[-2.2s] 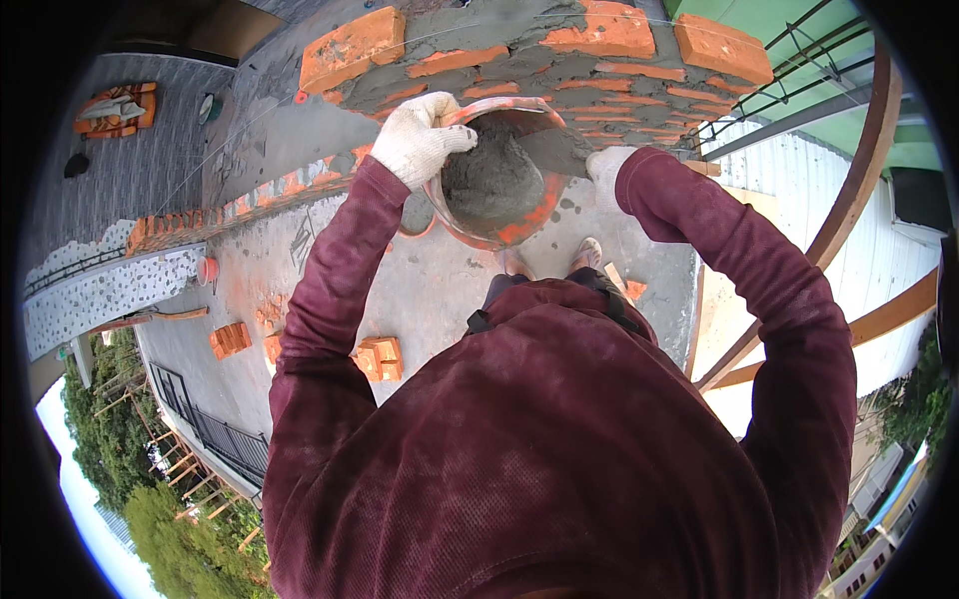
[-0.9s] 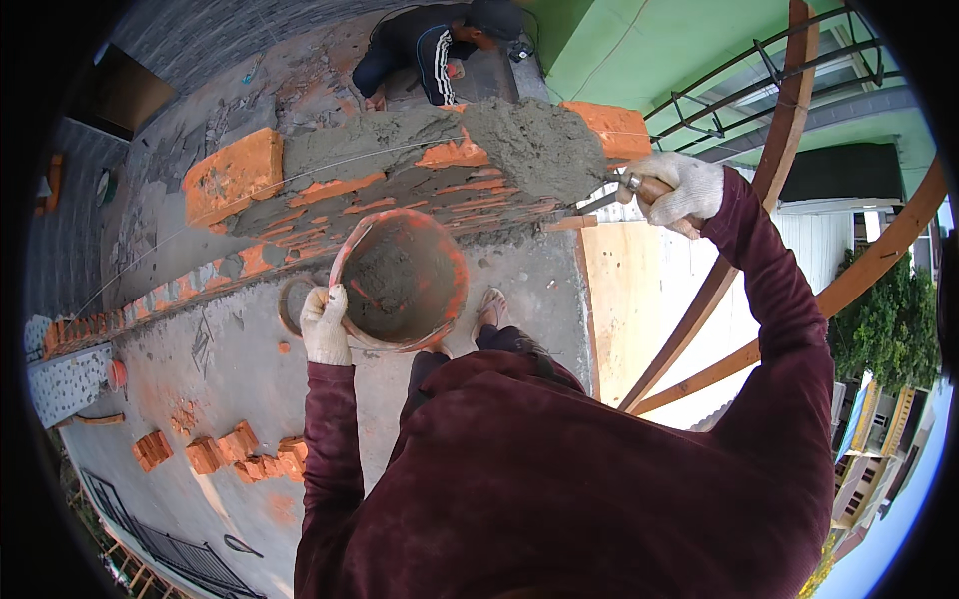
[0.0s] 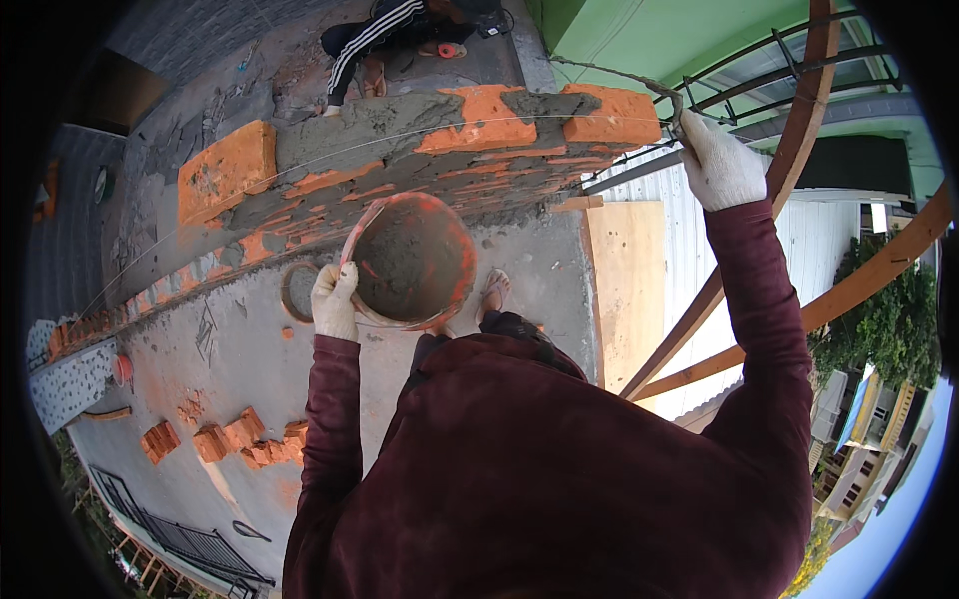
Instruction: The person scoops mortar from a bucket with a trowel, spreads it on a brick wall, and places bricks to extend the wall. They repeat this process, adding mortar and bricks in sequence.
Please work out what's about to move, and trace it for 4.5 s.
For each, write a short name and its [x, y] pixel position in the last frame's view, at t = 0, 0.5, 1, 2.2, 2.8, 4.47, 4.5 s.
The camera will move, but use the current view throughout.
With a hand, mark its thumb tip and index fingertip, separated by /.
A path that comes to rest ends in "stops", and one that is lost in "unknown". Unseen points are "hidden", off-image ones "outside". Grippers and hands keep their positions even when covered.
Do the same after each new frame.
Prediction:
orange mortar bucket: [409, 261] [395, 282] [338, 308] [346, 331] [379, 312] [438, 259] [436, 262]
steel trowel with wooden handle: [641, 84] [409, 231] [342, 292] [367, 259] [405, 322] [596, 203] [579, 211]
left hand: [349, 260]/[346, 280] [335, 262]/[322, 271] [276, 300]/[272, 298] [303, 307]/[288, 305] [343, 321]/[328, 318] [382, 263]/[383, 279] [382, 263]/[383, 278]
right hand: [692, 153]/[684, 128] [482, 254]/[468, 229] [422, 299]/[390, 271] [442, 262]/[429, 249] [462, 353]/[463, 341] [639, 261]/[632, 265] [623, 259]/[616, 266]

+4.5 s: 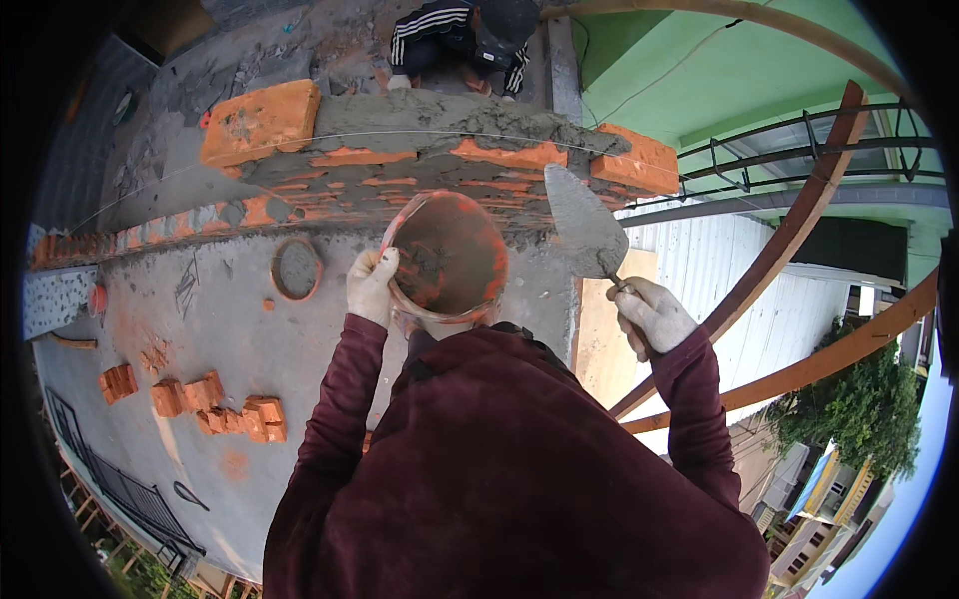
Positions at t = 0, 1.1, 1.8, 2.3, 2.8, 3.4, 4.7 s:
orange mortar bucket: [445, 259] [414, 255] [381, 271] [344, 275] [337, 298] [344, 289] [404, 303]
steel trowel with wooden handle: [595, 238] [561, 209] [399, 255] [370, 251] [354, 263] [379, 272] [406, 331]
left hand: [393, 249]/[390, 264] [356, 246]/[355, 257] [312, 247]/[309, 256] [285, 270]/[282, 278] [273, 287]/[268, 298] [280, 278]/[275, 292] [357, 299]/[342, 312]
right hand: [627, 290]/[618, 296] [574, 255]/[568, 266] [462, 282]/[448, 258] [445, 272]/[429, 245] [429, 285]/[405, 260] [437, 295]/[421, 265] [462, 363]/[443, 353]

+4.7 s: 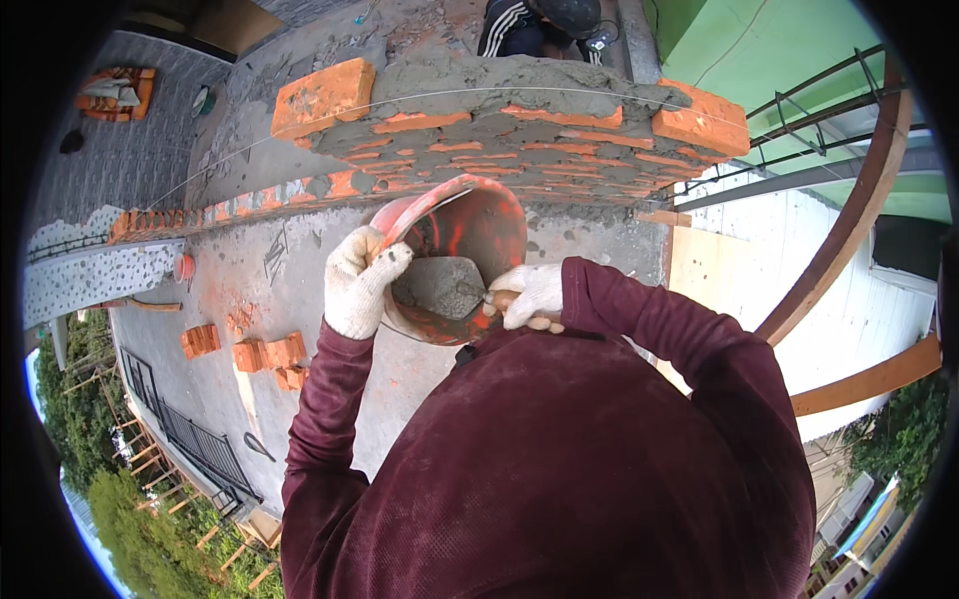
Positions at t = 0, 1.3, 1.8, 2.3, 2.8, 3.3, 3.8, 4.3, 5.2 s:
orange mortar bucket: [450, 258] [409, 269] [392, 320] [398, 265] [403, 289] [408, 277] [392, 278] [384, 278] [400, 281]
steel trowel with wooden handle: [457, 289] [733, 134] [637, 200] [563, 130] [439, 123] [445, 135] [479, 159] [688, 214] [669, 83]
left hand: [402, 251]/[388, 263] [358, 280]/[359, 294] [375, 315]/[369, 311] [376, 260]/[373, 263] [387, 283]/[382, 285] [387, 272]/[385, 274] [374, 277]/[372, 276] [359, 280]/[353, 284] [374, 286]/[367, 294]
right hand: [510, 324]/[495, 315] [757, 226]/[754, 196] [659, 246]/[635, 265] [602, 163]/[573, 189] [469, 147]/[449, 176] [451, 175]/[470, 190] [486, 198]/[500, 177] [685, 269]/[697, 258] [718, 126]/[713, 104]

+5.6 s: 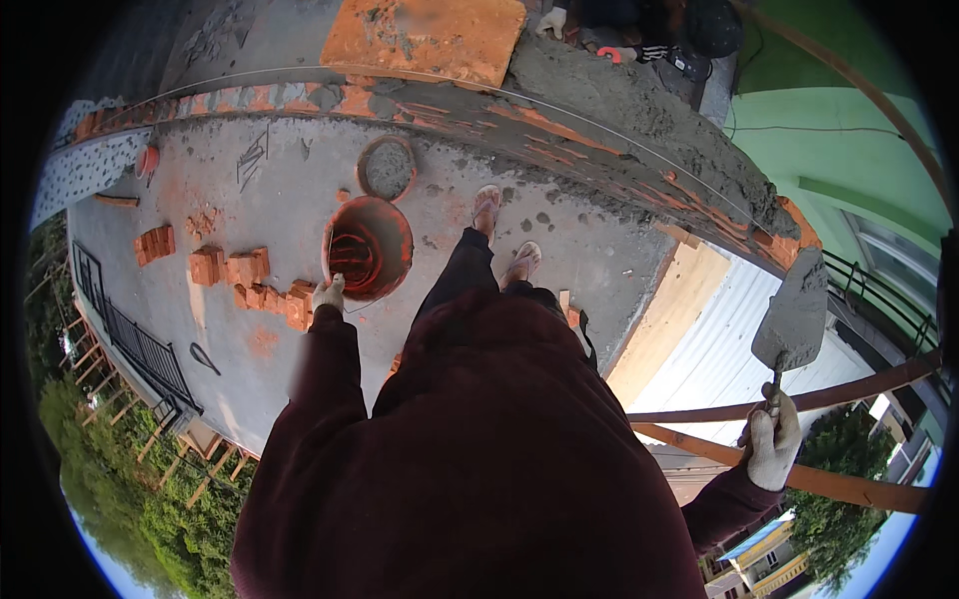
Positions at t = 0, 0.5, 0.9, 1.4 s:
orange mortar bucket: [367, 250] [351, 302] [358, 247] [367, 265]
steel trowel with wooden handle: [790, 326] [601, 296] [472, 290] [461, 304]
left hand: [341, 273]/[341, 281] [345, 314]/[353, 316] [365, 264]/[367, 261] [407, 350]/[396, 368]
right hand: [760, 407]/[763, 383] [605, 324]/[608, 327] [486, 328]/[497, 324] [481, 331]/[486, 324]

